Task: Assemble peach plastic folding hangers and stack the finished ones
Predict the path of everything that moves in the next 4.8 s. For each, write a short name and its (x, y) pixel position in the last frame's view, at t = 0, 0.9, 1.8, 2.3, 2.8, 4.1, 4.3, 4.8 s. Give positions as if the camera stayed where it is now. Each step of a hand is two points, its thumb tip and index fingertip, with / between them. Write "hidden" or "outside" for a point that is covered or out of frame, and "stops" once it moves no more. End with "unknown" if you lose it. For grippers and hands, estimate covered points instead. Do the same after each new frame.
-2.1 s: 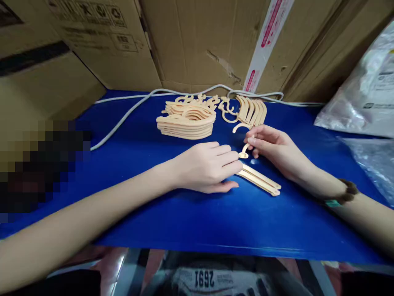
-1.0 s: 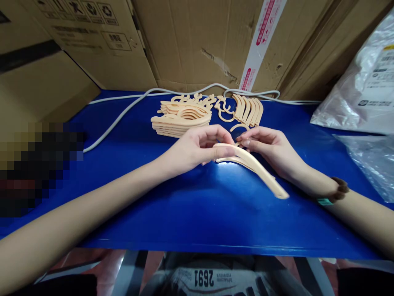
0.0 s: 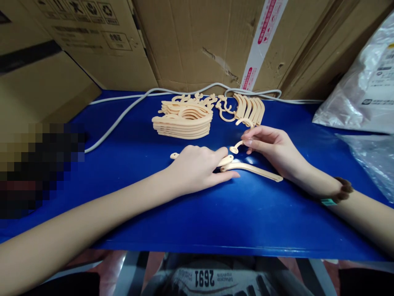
peach plastic hanger hook: (245, 135) (244, 140) (246, 136) (246, 136) (246, 136) (244, 142) stops
left hand: (236, 172)/(217, 161) (234, 161)/(226, 157) (225, 156)/(220, 153) (226, 156)/(220, 153) (225, 157)/(219, 153) (234, 168)/(228, 162) (234, 166)/(228, 159) (231, 168)/(231, 157)
right hand: (245, 142)/(245, 139) (238, 152)/(233, 150) (243, 145)/(240, 139) (243, 145)/(240, 139) (243, 144)/(240, 138) (241, 153)/(237, 153) (241, 152)/(237, 153) (241, 155)/(238, 156)

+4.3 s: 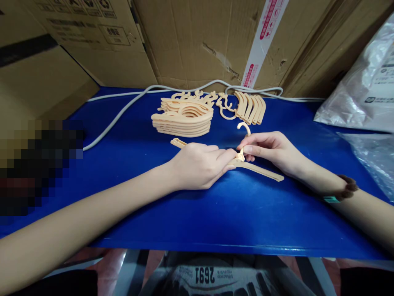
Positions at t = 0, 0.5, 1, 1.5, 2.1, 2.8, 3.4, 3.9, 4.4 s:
peach plastic hanger hook: (246, 140) (246, 141) (246, 139) (245, 139) (245, 138) (244, 140) (246, 139) (240, 146) (247, 137)
left hand: (234, 165)/(229, 158) (232, 167)/(232, 156) (231, 165)/(240, 151) (231, 165)/(238, 153) (228, 164)/(237, 152) (231, 165)/(237, 153) (232, 164)/(239, 151) (230, 157)/(232, 149) (231, 160)/(230, 152)
right hand: (243, 150)/(238, 151) (242, 153)/(239, 154) (242, 150)/(238, 152) (241, 150)/(237, 153) (241, 151)/(238, 153) (239, 150)/(239, 154) (240, 149)/(240, 153) (236, 159)/(234, 159) (244, 146)/(241, 143)

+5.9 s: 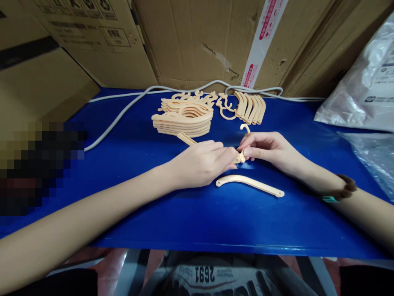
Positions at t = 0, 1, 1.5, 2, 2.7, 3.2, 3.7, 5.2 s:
peach plastic hanger arm: (207, 152) (205, 158) (205, 159) (201, 159) stops
left hand: (237, 165)/(229, 160) (236, 168)/(247, 155) (234, 168)/(246, 157) (236, 172)/(243, 157) (234, 163)/(234, 156) (235, 165)/(240, 154) (234, 166)/(237, 156) (234, 168)/(224, 161)
right hand: (242, 154)/(242, 154) (240, 156)/(242, 158) (240, 155)/(242, 159) (237, 161)/(239, 164) (238, 154)/(241, 160) (238, 153)/(242, 159) (237, 155)/(240, 161) (236, 162)/(243, 165)

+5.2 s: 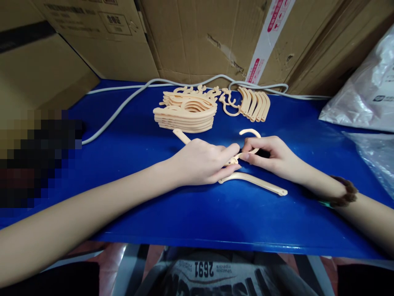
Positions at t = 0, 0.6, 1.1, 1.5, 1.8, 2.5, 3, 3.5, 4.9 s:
peach plastic hanger hook: (251, 146) (253, 145) (253, 145) (249, 150) (249, 151) (249, 152) (254, 138) (255, 135) (255, 143)
peach plastic hanger arm: (203, 153) (204, 153) (204, 153) (206, 155) (206, 155) (206, 157) (208, 145) (212, 145) (213, 148)
left hand: (237, 165)/(227, 158) (235, 162)/(227, 160) (239, 162)/(228, 157) (242, 170)/(233, 160) (240, 171)/(235, 160) (244, 171)/(232, 163) (237, 151)/(231, 149) (237, 153)/(231, 149) (239, 161)/(237, 153)
right hand: (240, 160)/(247, 162) (241, 156)/(247, 161) (241, 155)/(248, 161) (239, 165)/(246, 168) (238, 164)/(247, 169) (238, 167)/(246, 170) (249, 142)/(254, 155) (250, 139)/(254, 152) (246, 155)/(253, 163)

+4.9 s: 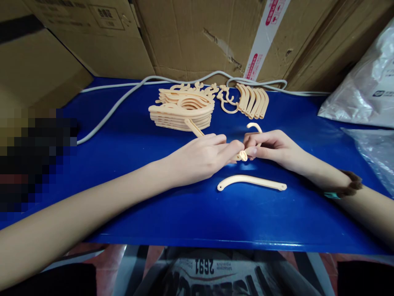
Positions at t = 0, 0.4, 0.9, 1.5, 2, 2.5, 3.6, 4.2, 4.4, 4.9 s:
peach plastic hanger hook: (254, 140) (254, 140) (254, 140) (253, 139) (249, 147) (248, 148) (256, 138) (254, 139) (255, 138) (258, 129)
peach plastic hanger arm: (211, 146) (210, 144) (209, 145) (209, 145) (206, 150) (205, 152) (192, 154) stops
peach plastic hanger arm: (252, 180) (252, 180) (252, 180) (252, 180) (252, 180) (252, 180) (252, 180) (256, 166) (247, 174) (250, 178)
left hand: (237, 159)/(235, 151) (235, 158)/(234, 155) (235, 157)/(234, 154) (236, 158)/(233, 153) (234, 165)/(227, 160) (234, 168)/(226, 161) (214, 200)/(216, 170) (229, 164)/(224, 161) (227, 153)/(225, 151) (234, 157)/(228, 153)
right hand: (245, 152)/(252, 160) (244, 153)/(252, 160) (243, 151)/(253, 158) (243, 150)/(254, 157) (238, 161)/(247, 164) (237, 161)/(246, 165) (242, 146)/(253, 156) (241, 148)/(250, 156) (242, 146)/(253, 156) (246, 135)/(256, 150)

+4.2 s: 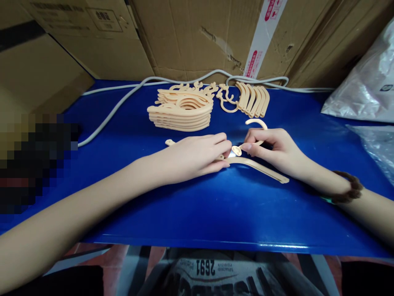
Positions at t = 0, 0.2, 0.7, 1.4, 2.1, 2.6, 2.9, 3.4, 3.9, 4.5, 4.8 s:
peach plastic hanger hook: (254, 138) (255, 137) (258, 127) (259, 123) (260, 123) (257, 132) (257, 129) (254, 132) (254, 134) (256, 130) (257, 128)
peach plastic hanger arm: (256, 165) (247, 174) (250, 178) (271, 145) (200, 141) (202, 146) (204, 146) (208, 147) (207, 147) (213, 144) (213, 143)
left hand: (229, 164)/(224, 161) (227, 153)/(225, 151) (234, 157)/(228, 152) (237, 131)/(238, 127) (238, 138)/(225, 147) (229, 153)/(223, 147) (231, 152)/(225, 145) (235, 155)/(227, 147) (233, 155)/(227, 149) (235, 150)/(233, 145) (236, 150)/(234, 144)
right hand: (241, 147)/(250, 156) (242, 145)/(253, 155) (246, 134)/(257, 149) (249, 134)/(251, 145) (247, 132)/(241, 138) (244, 142)/(250, 151) (246, 137)/(251, 149) (245, 142)/(250, 153) (243, 144)/(252, 155) (247, 141)/(254, 155) (250, 138)/(255, 152)

